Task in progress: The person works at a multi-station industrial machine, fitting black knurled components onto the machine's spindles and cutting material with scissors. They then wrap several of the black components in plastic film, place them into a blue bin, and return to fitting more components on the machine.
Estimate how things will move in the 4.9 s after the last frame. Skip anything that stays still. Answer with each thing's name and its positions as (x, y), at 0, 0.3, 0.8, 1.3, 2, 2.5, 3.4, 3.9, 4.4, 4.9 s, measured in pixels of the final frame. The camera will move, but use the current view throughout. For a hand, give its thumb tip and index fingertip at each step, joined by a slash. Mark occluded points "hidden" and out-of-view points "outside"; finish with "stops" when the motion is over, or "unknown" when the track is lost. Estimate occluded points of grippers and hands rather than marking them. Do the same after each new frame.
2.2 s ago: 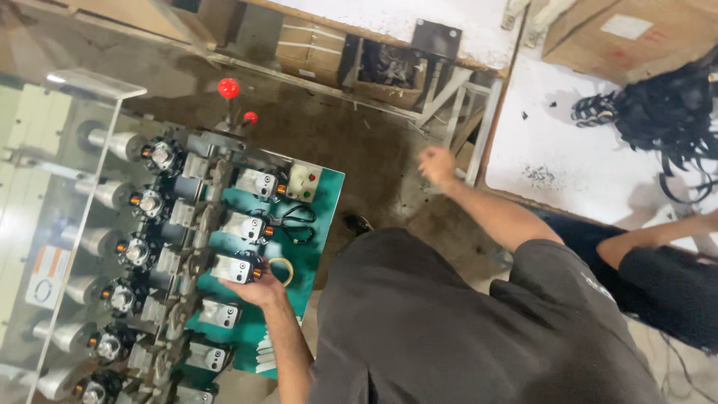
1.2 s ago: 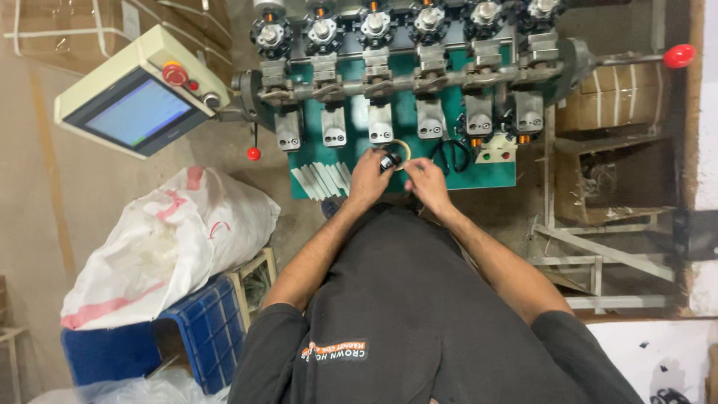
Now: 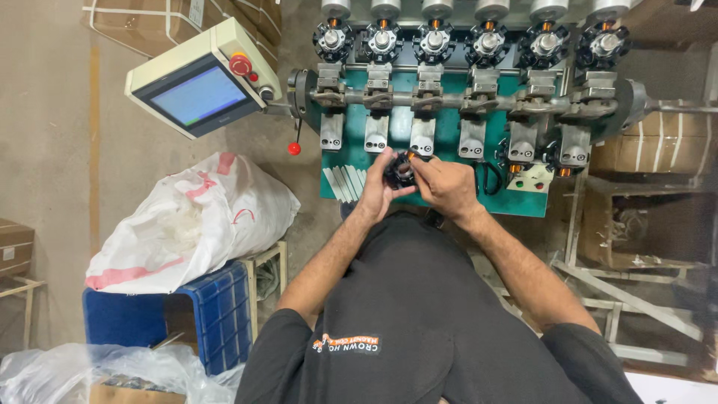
black stator with copper coil: (402, 171) (404, 179) (342, 193) (358, 203) (386, 182) (392, 179) stops
black stator with copper coil: (515, 160) (515, 160) (515, 160) (515, 160) (515, 160) (515, 160) (515, 160) (512, 170) (441, 182) (402, 189)
white tape strip: hidden hidden (383, 190) (381, 178) (406, 177) (407, 174) hidden hidden hidden hidden
left hand: (387, 151)/(406, 153) (406, 179)/(407, 168) (348, 189)/(349, 185) (364, 212)/(358, 189) (393, 188)/(389, 164) (399, 188)/(400, 159) (458, 171)/(460, 168) (502, 126)/(500, 119) (443, 187)/(437, 172) (404, 178)/(408, 178)
right hand: (415, 169)/(412, 160) (408, 191)/(406, 186) (390, 199)/(389, 203) (382, 193)/(386, 199) (423, 190)/(426, 197) (415, 190)/(418, 169) (502, 176)/(473, 191) (537, 138)/(502, 151) (447, 166)/(441, 174) (414, 174)/(409, 167)

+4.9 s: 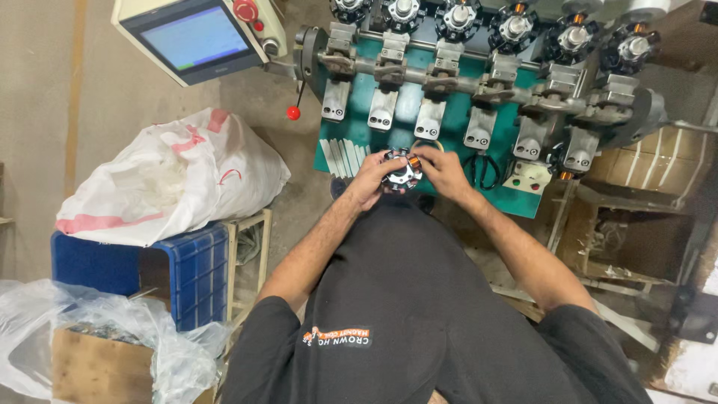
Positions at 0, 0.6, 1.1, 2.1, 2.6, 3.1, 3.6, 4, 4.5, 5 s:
black stator with copper coil: (401, 171) (375, 149) (388, 138) (334, 182) (362, 163) (375, 168) (387, 166) (390, 156) stops
black stator with copper coil: (564, 164) (564, 164) (564, 164) (564, 164) (564, 164) (564, 164) (564, 164) (564, 164) (557, 168) (502, 194)
white tape strip: hidden hidden hidden (375, 163) (390, 165) (390, 170) hidden hidden hidden hidden
left hand: (403, 160)/(407, 161) (382, 143)/(376, 133) (390, 139)/(389, 129) (345, 186)/(342, 175) (379, 171)/(379, 150) (382, 181)/(389, 137) (385, 154)/(386, 146) (376, 168)/(382, 167) (548, 146)/(544, 158) (504, 206)/(513, 178)
right hand: (413, 157)/(409, 150) (406, 151)/(401, 144) (394, 151)/(392, 144) (381, 166)/(383, 175) (405, 176)/(410, 183) (400, 187)/(403, 164) (395, 165)/(401, 160) (451, 180)/(447, 177) (619, 153)/(574, 147) (499, 173)/(496, 191)

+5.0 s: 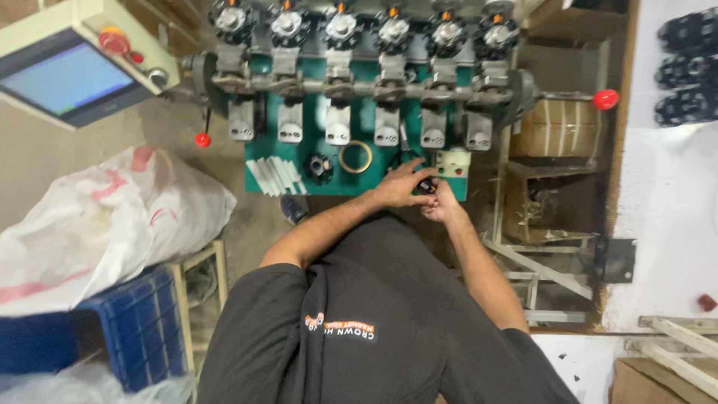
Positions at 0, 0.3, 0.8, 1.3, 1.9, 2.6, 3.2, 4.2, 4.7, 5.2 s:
black stator with copper coil: (426, 184) (365, 181) (310, 183) (293, 175) (291, 164) (260, 203) (283, 178) (321, 175) (322, 167) (447, 254)
left hand: (434, 195)/(438, 167) (378, 186)/(373, 166) (307, 162)/(326, 168) (285, 156)/(303, 161) (306, 161)/(299, 147) (277, 202)/(272, 194) (295, 174)/(304, 160) (335, 174)/(330, 160) (325, 157)/(325, 154) (362, 184)/(365, 177)
right hand: (424, 165)/(423, 182) (377, 167)/(375, 169) (340, 172)/(336, 168) (338, 177)/(327, 169) (306, 194)/(306, 191) (301, 177)/(302, 182) (323, 166)/(328, 171) (333, 180)/(338, 177) (316, 146)/(336, 162) (446, 242)/(440, 242)

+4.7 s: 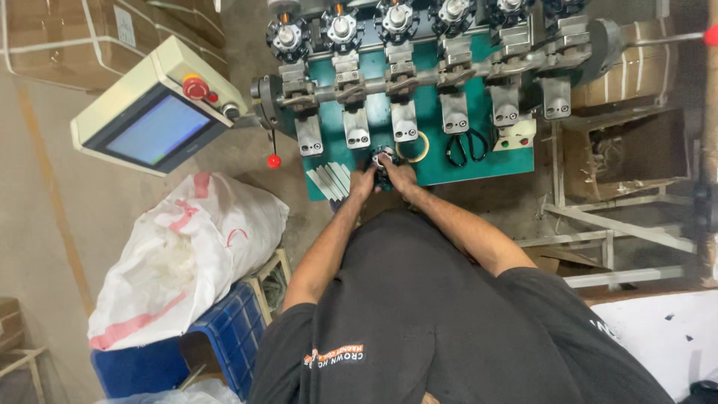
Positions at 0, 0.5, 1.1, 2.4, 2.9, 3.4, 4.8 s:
black stator with copper coil: (383, 164) (517, 229) (664, 374) hidden hidden hidden hidden
left hand: (381, 153)/(379, 150) (421, 172)/(421, 164) (387, 129)/(387, 130) outside outside outside outside
right hand: (371, 144)/(390, 155) (520, 217)/(511, 217) (683, 370)/(666, 361) (287, 285)/(290, 284) (212, 298)/(218, 297) (189, 402)/(197, 400) (206, 344)/(211, 342)

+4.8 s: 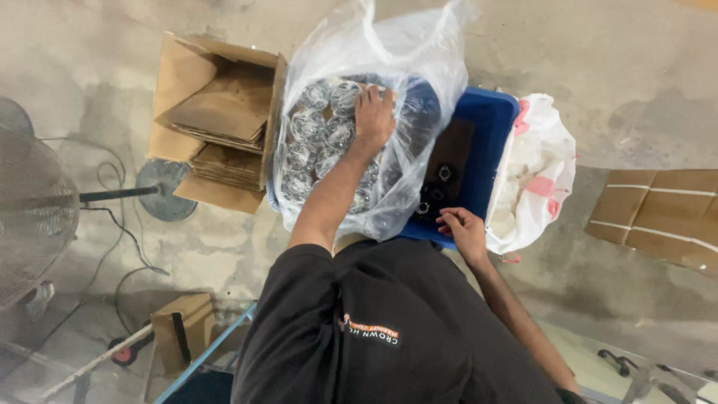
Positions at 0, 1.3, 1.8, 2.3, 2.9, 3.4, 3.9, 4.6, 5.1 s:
plastic-wrapped stator core: (374, 99) (430, 169) (440, 200) hidden hidden hidden hidden hidden hidden
plastic-wrapped stator core: hidden (370, 138) (370, 138) (370, 138) (377, 143) (429, 191) (441, 195) hidden hidden
plastic-wrapped stator core: hidden (358, 169) (358, 169) (358, 169) (358, 169) (358, 169) (358, 169) (361, 167) (393, 186)
crumpled plastic wrappers: hidden hidden hidden (432, 214) (444, 204) (454, 228) (453, 225) (452, 221) (434, 200)
left hand: (397, 114)/(392, 78) (411, 145)/(423, 156) (427, 168)/(427, 180) (395, 159)/(391, 159) (376, 144)/(372, 145) (412, 178)/(415, 185) (424, 185)/(423, 187) (375, 179)/(358, 156) (384, 165)/(397, 171)
right hand: (445, 211)/(440, 209) (462, 189)/(460, 191) (455, 193)/(448, 198) (445, 209)/(446, 210) (432, 174)/(428, 162) (441, 195)/(432, 191) (474, 204)/(477, 199) (446, 198)/(443, 211) (412, 176)/(408, 160)

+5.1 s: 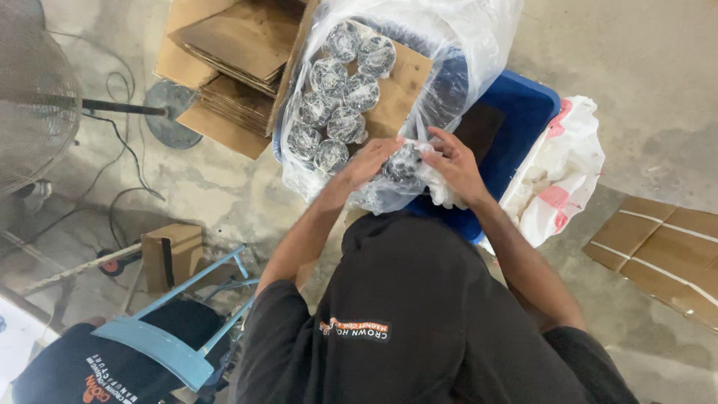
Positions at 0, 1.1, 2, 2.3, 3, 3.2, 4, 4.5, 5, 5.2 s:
plastic-wrapped stator core: hidden (363, 169) (398, 162) (412, 158) (436, 153) (437, 137) (446, 205) hidden hidden hidden
plastic-wrapped stator core: (376, 56) (376, 56) (376, 56) (376, 56) (376, 56) (376, 56) (376, 56) (375, 56) (388, 69) (413, 111)
crumpled plastic wrappers: (442, 186) (457, 214) (428, 186) (444, 181) (464, 179) (452, 207) (462, 230) (472, 198) (460, 203) (447, 180)
left hand: (400, 139)/(411, 148) (382, 168)/(383, 156) (386, 151)/(402, 157) (396, 140)/(411, 140) (419, 133)/(422, 126) (420, 124)/(428, 110) (462, 202)/(450, 200) (375, 56)/(375, 56) (384, 56)/(377, 59) (395, 90)/(401, 99)
right hand: (426, 157)/(426, 139) (456, 193)/(456, 188) (419, 145)/(420, 128) (444, 145)/(447, 129) (475, 139)/(474, 137) (457, 175)/(456, 170) (449, 199)/(441, 201) (461, 208)/(463, 210) (468, 186)/(467, 166) (452, 156)/(460, 139)

